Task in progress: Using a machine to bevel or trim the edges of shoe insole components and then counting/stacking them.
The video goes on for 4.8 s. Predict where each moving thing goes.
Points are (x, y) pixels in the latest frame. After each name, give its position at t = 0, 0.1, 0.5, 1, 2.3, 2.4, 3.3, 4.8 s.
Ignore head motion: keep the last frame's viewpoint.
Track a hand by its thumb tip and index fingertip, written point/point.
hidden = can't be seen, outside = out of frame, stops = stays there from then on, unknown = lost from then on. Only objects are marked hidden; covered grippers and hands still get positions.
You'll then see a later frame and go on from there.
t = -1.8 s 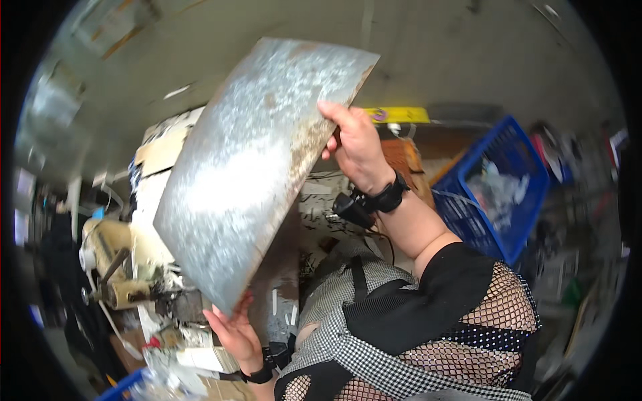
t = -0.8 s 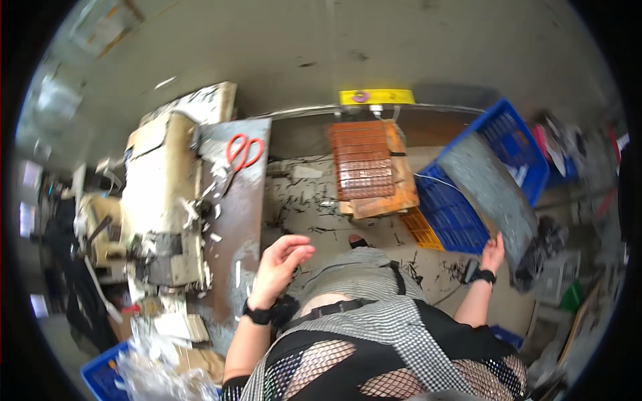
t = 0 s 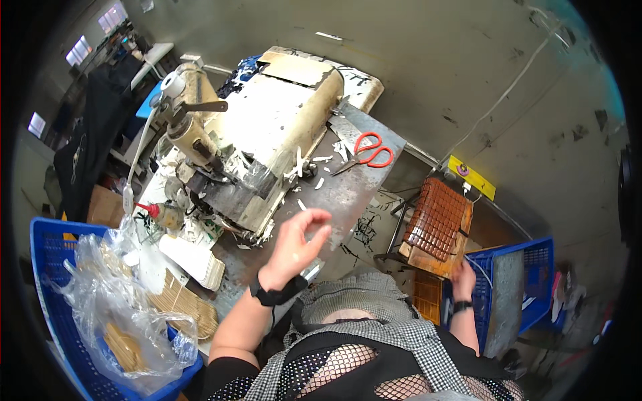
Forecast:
cream machine side cover: (299, 72) (299, 72) (299, 72) (303, 85) (299, 85) (297, 86) (306, 70) (307, 74)
left hand: (327, 231)/(327, 219) (330, 203)/(327, 182) (321, 109)/(303, 88) (329, 109)/(311, 92) (321, 103)/(302, 91) (325, 101)/(306, 89) (334, 92)/(318, 89) (245, 388)/(254, 396)
right hand: (463, 261)/(458, 261) (445, 201)/(442, 205) (301, 17)/(308, 23) (257, 80)/(260, 70) (252, 81)/(254, 78) (255, 78)/(257, 75) (265, 65)/(264, 60) (271, 61)/(273, 54)

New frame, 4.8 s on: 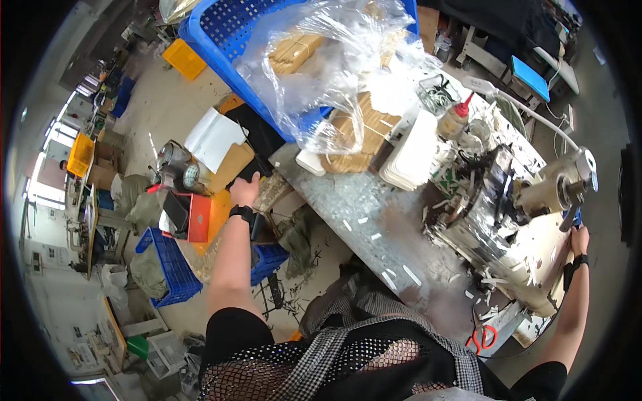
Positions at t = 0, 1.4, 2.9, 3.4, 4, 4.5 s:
long black-handled screwdriver: (253, 168) (550, 244) (586, 189) (579, 191) stops
left hand: (256, 177)/(247, 184) (464, 330)/(472, 308) (568, 221)/(563, 223) (566, 222)/(562, 228) stops
right hand: (573, 227)/(578, 228) (507, 302)/(510, 290) (594, 161)/(592, 165) (583, 169)/(581, 170) (579, 168)/(578, 175) (587, 158)/(579, 163)

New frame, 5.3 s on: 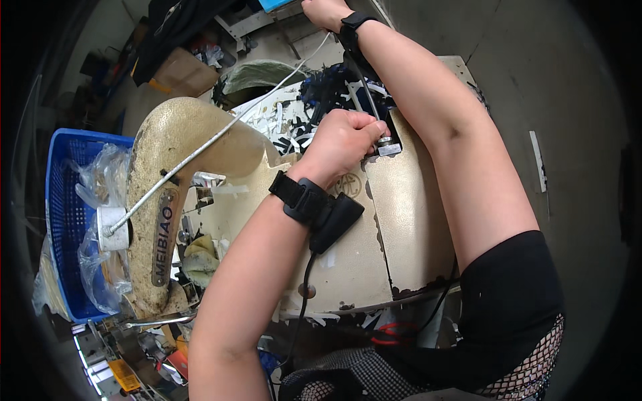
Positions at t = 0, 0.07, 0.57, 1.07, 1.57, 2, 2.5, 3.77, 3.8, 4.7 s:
long black-handled screwdriver: (363, 78) (387, 78) (343, 17) hidden hidden hidden hidden hidden hidden hidden
left hand: (396, 127)/(399, 140) (400, 126)/(402, 139) (398, 115)/(379, 111) unknown
right hand: outside/(321, 1) outside outside unknown

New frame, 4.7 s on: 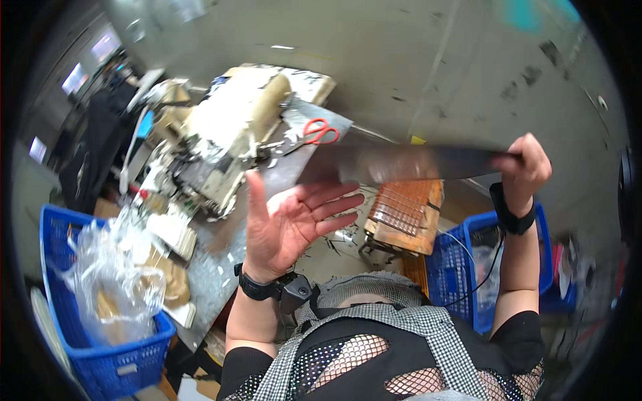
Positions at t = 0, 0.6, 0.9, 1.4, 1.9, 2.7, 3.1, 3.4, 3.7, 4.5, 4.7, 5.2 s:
galvanized metal sheet: (411, 163) (207, 111) (243, 70) (248, 51) (242, 44) (261, 32) (241, 55) (240, 66) (242, 69) (236, 83) stops
left hand: (272, 178)/(345, 181) (243, 174)/(241, 145) (235, 133)/(234, 116) (228, 120)/(224, 109) (229, 110)/(226, 105) (251, 91)/(266, 70) (232, 113)/(224, 94) (248, 119)/(233, 108) (241, 129)/(229, 114) (252, 92)/(250, 82) (224, 99)/(236, 63) (142, 226)/(159, 198)
right hand: (489, 152)/(514, 155) (377, 94)/(366, 100) (310, 81)/(303, 79) (282, 75)/(277, 73) (278, 68)/(274, 64) (298, 19)/(297, 25) (278, 69)/(277, 66) (274, 79)/(273, 76) (269, 79)/(267, 79) (265, 81)/(280, 89) (243, 110)/(262, 112) (197, 228)/(207, 225)

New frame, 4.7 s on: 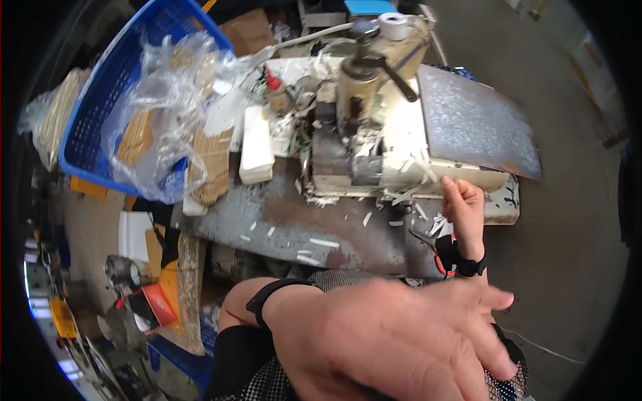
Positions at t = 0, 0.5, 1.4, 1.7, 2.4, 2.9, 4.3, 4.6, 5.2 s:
bundle of tan and white insole pieces: (211, 165) (211, 165) (210, 160) (197, 170) (205, 199) (215, 217) (227, 138) (221, 141) (217, 145)
white rubber band: hidden (154, 161) (206, 153) (192, 164) (197, 190) (214, 194) (277, 197) stops
left hand: outside (171, 317)/(213, 307) (214, 169)/(198, 164) (197, 178)/(200, 169) (191, 204)/(225, 194) (205, 231)/(232, 215) (235, 145)/(217, 130) (215, 148)/(207, 134) (271, 234)/(281, 201)
right hand: (445, 178)/(451, 206) (270, 209)/(281, 214) (221, 163)/(229, 156) (209, 188)/(216, 163) (217, 209)/(209, 190) (226, 198)/(228, 200) (283, 206)/(284, 196) (288, 220)/(290, 203) (283, 219)/(270, 228)

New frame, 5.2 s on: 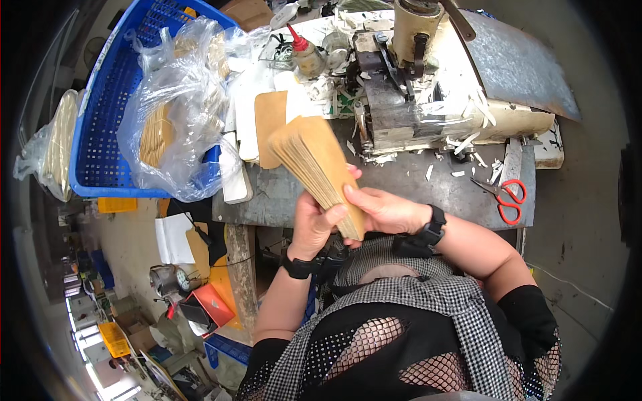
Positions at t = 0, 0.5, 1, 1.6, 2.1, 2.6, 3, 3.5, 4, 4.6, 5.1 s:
small stack of tan insole pieces: (319, 170) (386, 194) (383, 194) (331, 178) (321, 188) (319, 190) stops
left hand: (341, 206)/(341, 166) (364, 204)/(364, 169) (352, 214)/(362, 148) (324, 185)/(321, 144) (310, 185)/(311, 150) (307, 186)/(309, 150) (301, 188)/(295, 160) (334, 115)/(337, 112) (367, 111)/(377, 106) (361, 121)/(378, 109) (330, 113)/(334, 86)
right hand: (348, 186)/(329, 200) (403, 207)/(411, 190) (394, 215)/(391, 202) (424, 86)/(437, 81) (431, 90)/(444, 83) (480, 57)/(486, 54) (501, 102)/(500, 100) (555, 123)/(549, 122) (556, 123)/(549, 124) (559, 131)/(550, 134) (560, 126)/(553, 131)

